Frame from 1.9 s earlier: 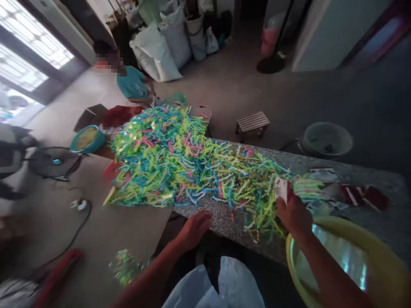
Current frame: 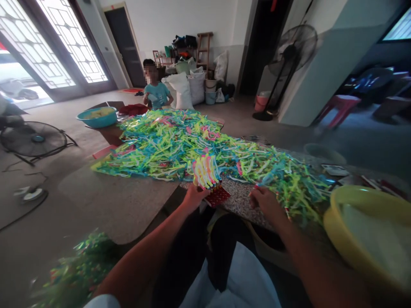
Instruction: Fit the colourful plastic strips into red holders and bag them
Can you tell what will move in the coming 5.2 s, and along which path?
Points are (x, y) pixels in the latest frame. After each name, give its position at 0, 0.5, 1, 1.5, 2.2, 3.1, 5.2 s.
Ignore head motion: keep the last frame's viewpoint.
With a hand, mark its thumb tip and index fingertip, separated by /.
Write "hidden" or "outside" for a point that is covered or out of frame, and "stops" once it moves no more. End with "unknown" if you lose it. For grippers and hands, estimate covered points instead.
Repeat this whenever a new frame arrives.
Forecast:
red holder with colourful strips: (209, 179) (220, 186) (219, 196) (215, 192) (217, 190) hidden (213, 187)
blue plastic strip: (263, 180) (260, 187) (241, 185) (240, 182) (240, 189) hidden hidden
left hand: (210, 191)/(207, 180) (224, 201)/(218, 191) (221, 212)/(218, 197) (221, 210)/(221, 196) (222, 207)/(219, 194) unknown
right hand: (251, 191)/(252, 198) (238, 193)/(237, 197) (229, 194)/(228, 195) (228, 193)/(228, 196) (229, 204)/(229, 202) (237, 172)/(239, 165) (251, 171)/(249, 171)

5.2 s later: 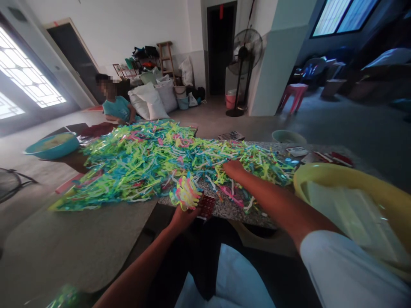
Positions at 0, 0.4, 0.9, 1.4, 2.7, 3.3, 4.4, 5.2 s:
pink plastic strip: (232, 197) (232, 197) hidden hidden hidden hidden (221, 183) (217, 182)
right hand: (226, 170)/(225, 171) (222, 168)/(224, 168) (206, 190)/(208, 187) (208, 191)/(211, 192) (206, 194)/(208, 193) (219, 189)/(220, 188) (231, 173)/(227, 168) (230, 183)/(230, 181)

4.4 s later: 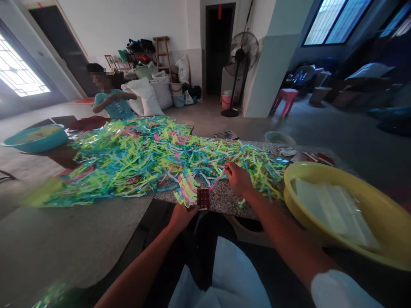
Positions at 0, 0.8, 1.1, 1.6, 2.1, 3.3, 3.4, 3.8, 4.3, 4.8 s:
red holder with colourful strips: (191, 192) (192, 193) (191, 192) (190, 191) (189, 193) (186, 192) (186, 193) (186, 192) (185, 191) (181, 189)
pink plastic strip: (218, 180) (214, 180) (214, 164) (222, 162) (222, 170) (200, 177) (198, 178) (192, 180) hidden hidden
left hand: (197, 207)/(193, 199) (197, 208)/(193, 198) (197, 208)/(192, 199) (196, 207)/(192, 199) (195, 208)/(190, 199) (197, 208)/(193, 197) (197, 207)/(193, 197) (197, 207)/(192, 197) (193, 206)/(190, 199) (189, 205)/(184, 200)
right hand: (228, 170)/(224, 166) (226, 180)/(226, 179) (226, 171)/(227, 171) (229, 172)/(231, 175) (219, 182)/(223, 189) (196, 191)/(199, 192) (196, 192)/(199, 194) (195, 194)/(196, 195) (201, 191)/(202, 193) (222, 190)/(227, 195)

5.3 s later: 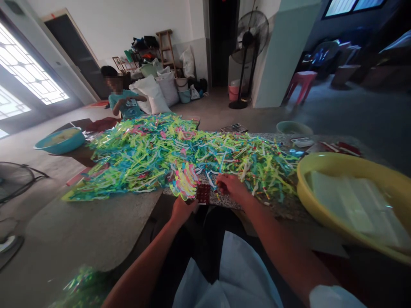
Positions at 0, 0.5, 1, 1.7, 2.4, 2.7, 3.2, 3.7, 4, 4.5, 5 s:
light blue plastic strip: (222, 163) (205, 177) (209, 180) (209, 180) (209, 180) (209, 180) (209, 180) (209, 180) (205, 169) (212, 168) hidden
right hand: (217, 177)/(219, 182) (203, 189)/(206, 188) (202, 191)/(204, 189) (209, 188)/(214, 188) (222, 169)/(226, 166) (227, 168)/(227, 170) (231, 162)/(230, 162) (217, 193)/(221, 197) (209, 178)/(211, 183) (213, 186)/(217, 187) (215, 164)/(211, 162)

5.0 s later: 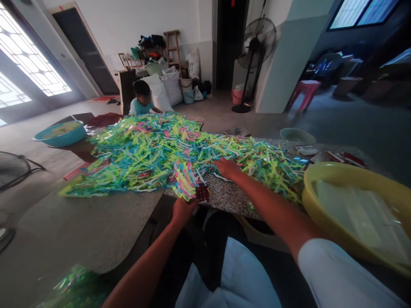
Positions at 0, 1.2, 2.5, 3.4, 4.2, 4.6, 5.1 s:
green plastic strip: hidden hidden hidden (214, 172) (216, 168) (199, 179) hidden
right hand: (219, 167)/(215, 164) (203, 191)/(201, 188) (203, 191)/(203, 191) (219, 180)/(220, 182) (208, 186)/(211, 190) (201, 195)/(202, 195) (199, 196)/(201, 196)

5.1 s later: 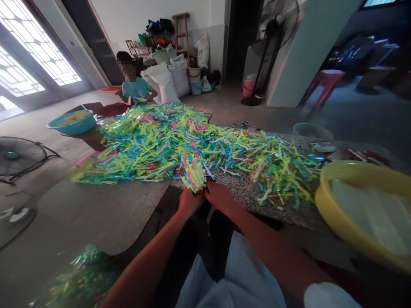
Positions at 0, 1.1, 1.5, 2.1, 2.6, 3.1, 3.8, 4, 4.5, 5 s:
blue and white plastic strip: hidden hidden hidden (229, 158) (228, 157) (218, 175) (226, 179) (222, 177) (216, 176) hidden
right hand: (205, 190)/(207, 189) (206, 188)/(208, 188) (207, 189)/(208, 188) (222, 169)/(225, 172) (220, 172)/(220, 178) (207, 189)/(208, 193) (208, 186)/(208, 189) (208, 192)/(206, 195) (208, 190)/(208, 188) (207, 191)/(208, 189)

